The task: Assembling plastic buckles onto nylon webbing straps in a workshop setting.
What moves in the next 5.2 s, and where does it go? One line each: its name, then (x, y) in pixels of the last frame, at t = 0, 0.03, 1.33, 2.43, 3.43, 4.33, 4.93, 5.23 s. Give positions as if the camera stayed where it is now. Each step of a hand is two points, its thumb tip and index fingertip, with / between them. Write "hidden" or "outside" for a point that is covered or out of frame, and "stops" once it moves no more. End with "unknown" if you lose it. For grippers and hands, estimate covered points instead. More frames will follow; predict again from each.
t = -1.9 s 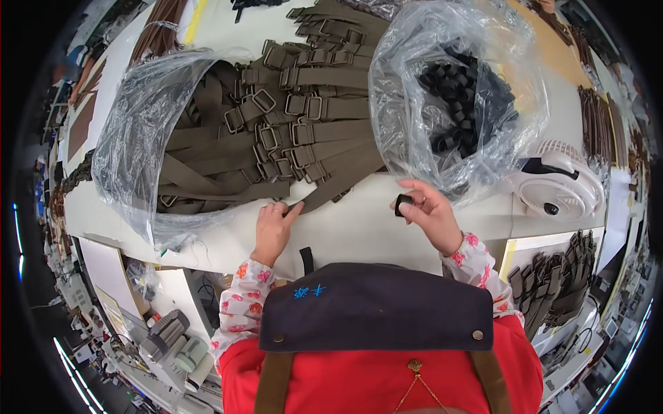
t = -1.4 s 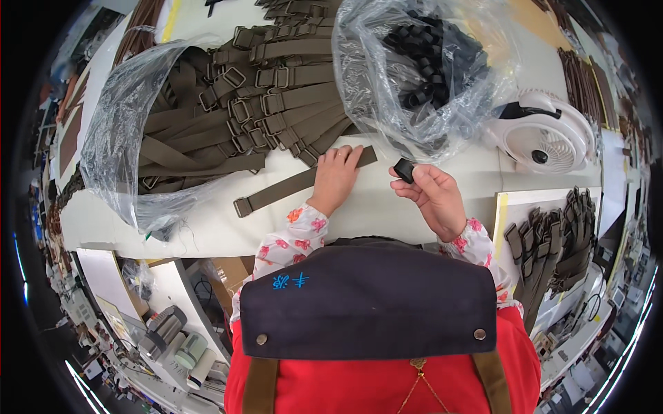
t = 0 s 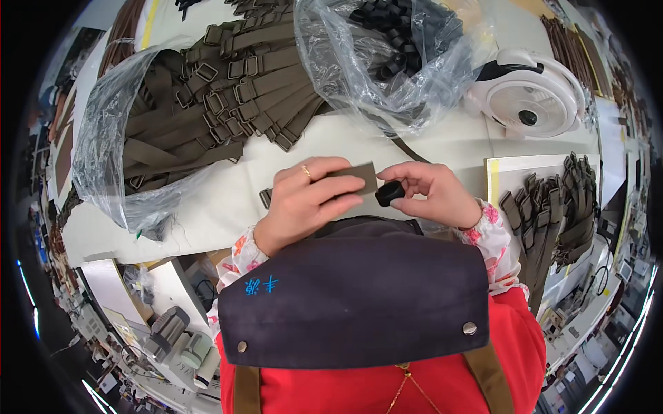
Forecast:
olive webbing strap: hidden hidden hidden hidden (271, 64) (267, 172) (268, 180) (300, 182)
black loop buckle: (390, 193) (390, 197) hidden (277, 185) stops
black loop buckle: hidden hidden hidden (370, 152) hidden (375, 164) (371, 155) (374, 166)
left hand: (358, 209)/(356, 179) (360, 214)/(361, 185) (294, 200)/(291, 192) (358, 166)/(359, 156) (292, 86)/(290, 76) (318, 164)/(316, 146) (332, 169)/(333, 155) (349, 194)/(340, 178)
right hand: (395, 201)/(382, 171) (393, 207)/(379, 175) (417, 174)/(416, 168) (366, 174)/(374, 165) (364, 217)/(362, 211) (373, 174)/(372, 164) (373, 154)/(364, 151) (377, 166)/(366, 167)

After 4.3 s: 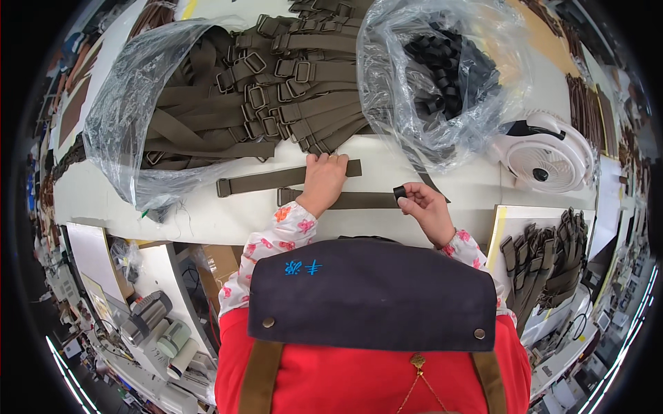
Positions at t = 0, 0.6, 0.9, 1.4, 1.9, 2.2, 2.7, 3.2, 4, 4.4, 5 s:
olive webbing strap: (290, 177) (307, 190) (339, 199) (349, 202) (374, 196) (381, 188) stops
olive webbing strap: hidden hidden hidden hidden hidden hidden hidden hidden (332, 118) (325, 125) (293, 187)
black loop buckle: (400, 193) (400, 184) (404, 196) (372, 211) hidden hidden hidden hidden (339, 181) stops
black loop buckle: hidden hidden hidden hidden hidden hidden hidden hidden (453, 109) (422, 166) (410, 189)
left hand: (341, 180)/(343, 163) (368, 192)/(373, 179) (381, 218)/(379, 203) (385, 219)/(374, 206) (338, 205)/(341, 189) (375, 138)/(363, 96) (416, 96)/(428, 71) (385, 122)/(403, 101) (328, 147)/(327, 129) (303, 153)/(298, 131) (330, 170)/(325, 154)
right hand: (398, 202)/(397, 192) (406, 185)/(396, 180) (411, 198)/(399, 196) (384, 214)/(383, 222) (454, 188)/(454, 171) (490, 62)/(529, 65) (537, 47)/(539, 58) (528, 32)/(551, 36) (450, 115)/(453, 114) (423, 171)/(419, 154) (408, 197)/(407, 177)

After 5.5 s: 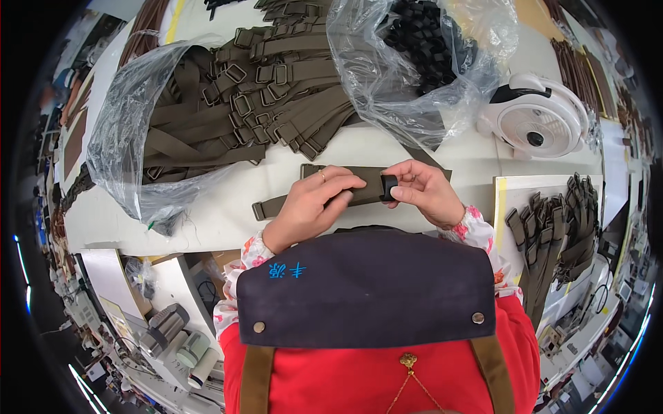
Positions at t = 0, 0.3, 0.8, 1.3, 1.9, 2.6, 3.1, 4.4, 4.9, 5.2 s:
olive webbing strap: (326, 197) (333, 206) (364, 194) (367, 197) (359, 200) (359, 200) (359, 200) hidden hidden hidden
olive webbing strap: hidden hidden hidden hidden hidden hidden hidden (339, 148) (342, 189) (339, 196)
bunch of olive straps: hidden hidden hidden hidden hidden hidden (350, 103) hidden (364, 140) (364, 140)
black loop buckle: hidden hidden hidden hidden (405, 90) (377, 158) hidden (429, 143) (407, 190) (381, 207)
clear plastic bag of black buckles: (422, 57) (422, 57) (422, 57) (422, 57) (422, 57) (422, 57) (436, 38) (426, 45) stops
left hand: (351, 201)/(358, 183) (363, 219)/(363, 209) (339, 210)/(334, 198) (348, 211)/(351, 184) (348, 168)/(345, 153) (362, 166)/(359, 159) (332, 135)/(339, 103) (385, 155)/(400, 134) (386, 206)/(391, 193) (386, 219)/(380, 198)
right hand: (394, 189)/(384, 175) (387, 199)/(376, 187) (416, 198)/(412, 186) (450, 138)/(444, 129) (413, 94)/(408, 84) (370, 162)/(365, 150) (420, 80)/(420, 82) (436, 145)/(425, 138) (411, 191)/(401, 187) (387, 211)/(383, 206)

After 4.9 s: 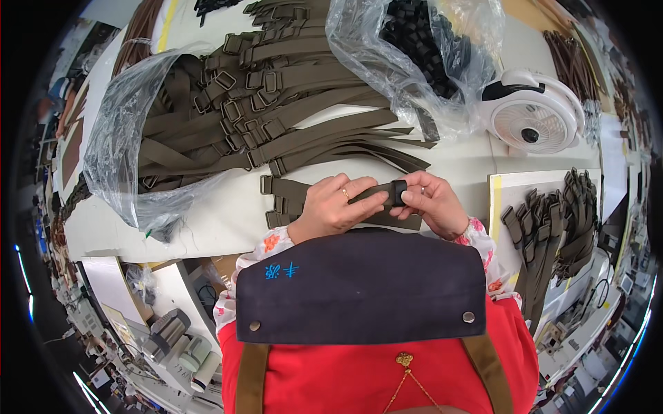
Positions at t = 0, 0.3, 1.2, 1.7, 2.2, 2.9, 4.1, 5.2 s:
olive webbing strap: (331, 194) (330, 200) (361, 185) (361, 185) (361, 185) (361, 185) (361, 185) hidden
olive webbing strap: (321, 129) (321, 129) (315, 131) (321, 145) (321, 155) (325, 183) (360, 192) (363, 203)
black loop buckle: (399, 193) (373, 210) hidden hidden hidden hidden (303, 179) (303, 179)
black loop buckle: hidden hidden (422, 64) (436, 79) (421, 137) (400, 164) hidden hidden
left hand: (378, 209)/(382, 196) (379, 222)/(372, 200) (363, 138)/(364, 124) (379, 129)/(382, 121) (379, 149)/(384, 141) (368, 190)/(367, 182) (330, 201)/(326, 191) (367, 166)/(366, 152)
right hand: (402, 193)/(393, 189) (380, 213)/(376, 208) (420, 67)/(422, 64) (433, 84)/(439, 84) (431, 136)/(425, 125) (408, 157)/(404, 160) (430, 182)/(427, 174) (446, 101)/(439, 87)

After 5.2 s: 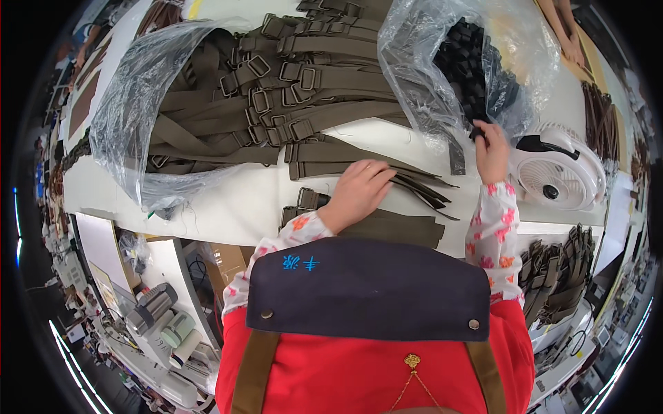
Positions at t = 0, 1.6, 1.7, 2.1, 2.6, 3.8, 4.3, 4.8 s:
olive webbing strap: hidden (349, 196) (351, 197) (368, 213) (393, 239) (385, 210) stops
black loop buckle: (477, 132) (368, 192) (366, 192) (404, 195) (411, 209) (322, 197) hidden hidden
left hand: (389, 187)/(392, 173) (318, 200)/(326, 175) (321, 202)/(328, 177) (353, 215)/(356, 191) (377, 225)/(387, 217) (326, 211)/(331, 198) (354, 201)/(356, 192) (417, 186)/(415, 176)
right hand: (479, 137)/(476, 121) (375, 204)/(375, 194) (369, 200)/(369, 189) (408, 184)/(402, 180) (419, 199)/(401, 192) (455, 217)/(452, 209) (469, 136)/(479, 133) (464, 149)/(472, 142)

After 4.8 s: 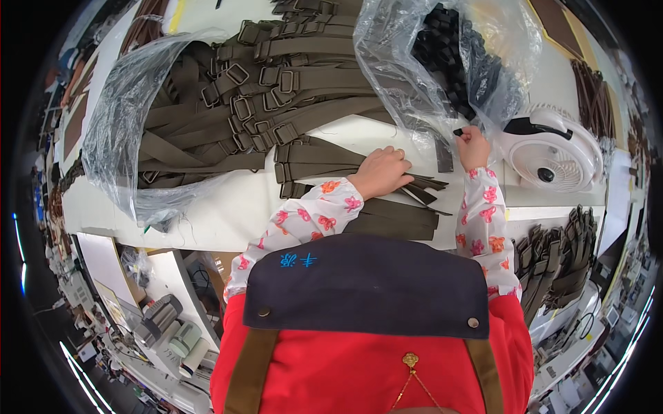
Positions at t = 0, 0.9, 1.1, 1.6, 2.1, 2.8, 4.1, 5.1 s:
olive webbing strap: hidden (360, 175) (362, 178) (360, 206) (358, 211) (369, 206) (371, 199) (371, 199)
bunch of olive straps: (342, 160) (342, 160) (342, 160) (342, 160) (342, 160) (342, 160) (318, 88) (331, 125)
black loop buckle: (458, 132) (452, 181) (451, 190) (428, 220) (419, 229) hidden (312, 185) hidden
black loop buckle: hidden hidden hidden hidden hidden hidden (475, 108) (425, 163)
left hand: (408, 179)/(406, 170) (410, 189)/(410, 173) (414, 193)/(425, 165) (394, 228)/(412, 197) (387, 227)/(393, 218) (333, 211)/(334, 200) (253, 96)/(289, 60) (386, 137)/(391, 122)
right hand: (455, 138)/(462, 131) (454, 180)/(450, 165) (452, 187)/(445, 173) (435, 209)/(424, 200) (419, 221)/(419, 213) (427, 220)/(423, 209) (470, 112)/(475, 115) (424, 175)/(431, 157)

